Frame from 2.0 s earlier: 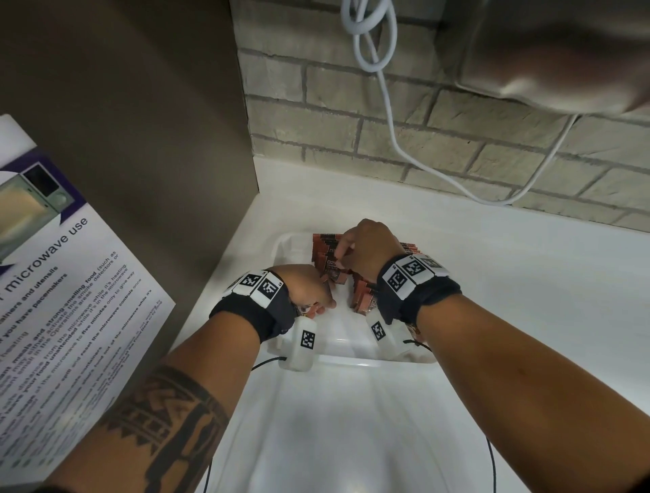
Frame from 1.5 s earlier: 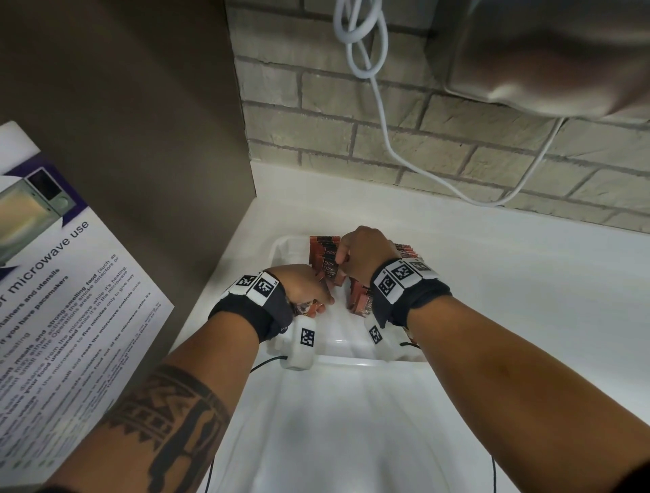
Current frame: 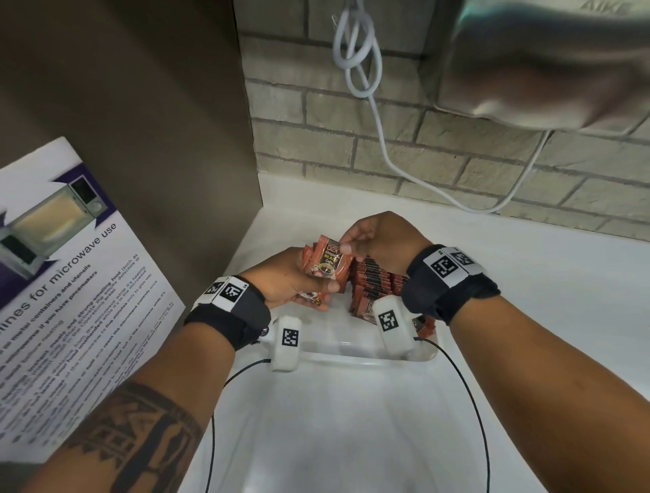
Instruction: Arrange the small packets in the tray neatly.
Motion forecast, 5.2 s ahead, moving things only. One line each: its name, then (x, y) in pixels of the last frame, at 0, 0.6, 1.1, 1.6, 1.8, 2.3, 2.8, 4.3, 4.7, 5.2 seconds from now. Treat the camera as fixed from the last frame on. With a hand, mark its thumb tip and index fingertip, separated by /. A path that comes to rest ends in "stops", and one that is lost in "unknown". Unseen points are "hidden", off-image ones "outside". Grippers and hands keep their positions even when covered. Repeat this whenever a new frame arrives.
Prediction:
bunch of orange packets: (315, 276) (306, 316) (313, 315) (313, 317) (309, 314) (322, 231) (311, 241) (310, 315) (323, 272) (321, 261)
small orange packet: (330, 259) (333, 278) (333, 277) (335, 277) (334, 280) hidden hidden hidden hidden hidden
small orange packet: hidden hidden hidden hidden hidden (335, 228) (340, 240) (334, 282) hidden hidden
left hand: (338, 288)/(341, 275) (335, 308)/(324, 311) (337, 307)/(329, 308) (337, 309)/(329, 309) (325, 311)/(322, 312) (354, 245)/(352, 239) (339, 264)/(334, 257) (328, 310)/(327, 309) (339, 285)/(346, 272) (342, 280)/(343, 270)
right hand: (341, 247)/(342, 246) (342, 265)/(343, 266) (340, 271)/(340, 267) (343, 269)/(342, 263) (352, 259)/(344, 262) (352, 233)/(353, 228) (356, 228)/(354, 229) (350, 263)/(342, 267) (336, 259)/(337, 257) (342, 251)/(344, 249)

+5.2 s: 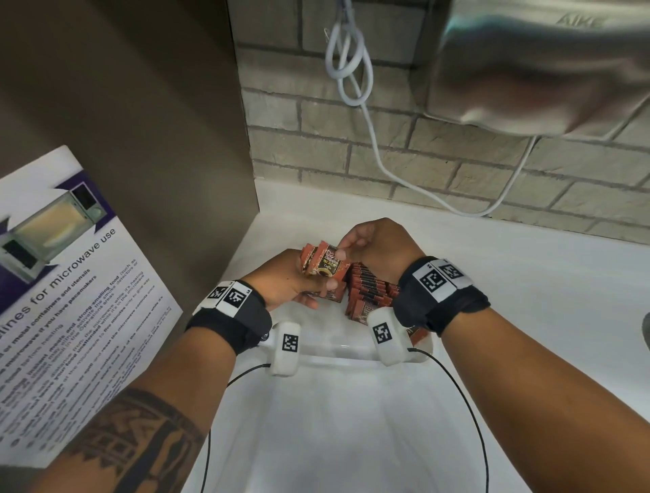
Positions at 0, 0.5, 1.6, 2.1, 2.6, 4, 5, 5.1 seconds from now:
bunch of orange packets: (317, 264) (306, 252) (308, 322) (301, 315) (317, 274) (307, 323) hidden hidden
small orange packet: (328, 261) (329, 250) (330, 293) (327, 288) hidden hidden hidden hidden
small orange packet: hidden hidden hidden hidden (320, 268) (332, 292) hidden hidden
left hand: (337, 283)/(338, 273) (332, 273)/(330, 267) (330, 320)/(322, 319) (328, 313)/(325, 312) (334, 294)/(340, 281) (333, 321)/(324, 318) (328, 308)/(340, 300) (331, 302)/(340, 293)
right hand: (337, 254)/(339, 252) (343, 232)/(338, 237) (337, 280)/(338, 279) (338, 266)/(335, 269) (332, 259)/(332, 259) (341, 280)/(341, 281) (324, 273)/(326, 275) (327, 266)/(329, 268)

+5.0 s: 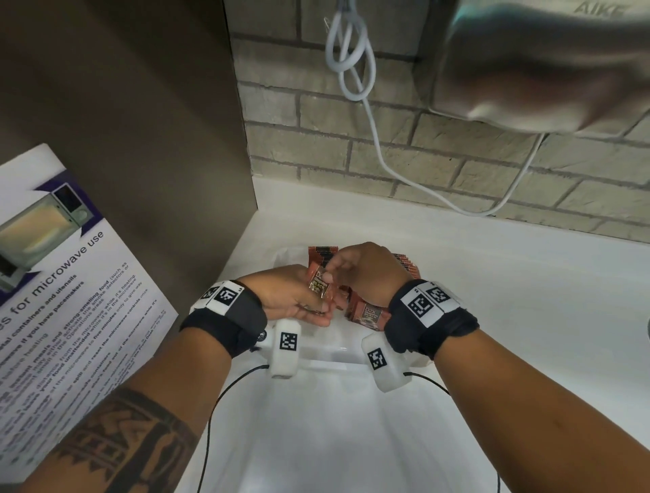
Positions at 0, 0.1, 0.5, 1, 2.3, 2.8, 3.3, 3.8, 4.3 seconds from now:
white plastic tray: (344, 313) (344, 313) (344, 313) (344, 313) (344, 313) (344, 313) (347, 310) (349, 311) (358, 315)
small orange packet: (320, 285) (322, 278) (329, 267) (331, 296) (336, 299) stops
left hand: (328, 311)/(340, 302) (331, 306)/(340, 296) (337, 294)/(336, 280) (315, 317)/(314, 319) (332, 322)/(327, 320) (292, 274)/(298, 275) (266, 303)/(275, 283) (264, 313)/(285, 276) (274, 308)/(296, 276)
right hand: (324, 275)/(325, 277) (327, 268)/(328, 270) (336, 250)/(339, 253) (339, 279)/(334, 287) (345, 272)/(340, 275) (456, 300)/(451, 297) (441, 329)/(434, 326) (443, 335)/(432, 333) (454, 346)/(442, 343)

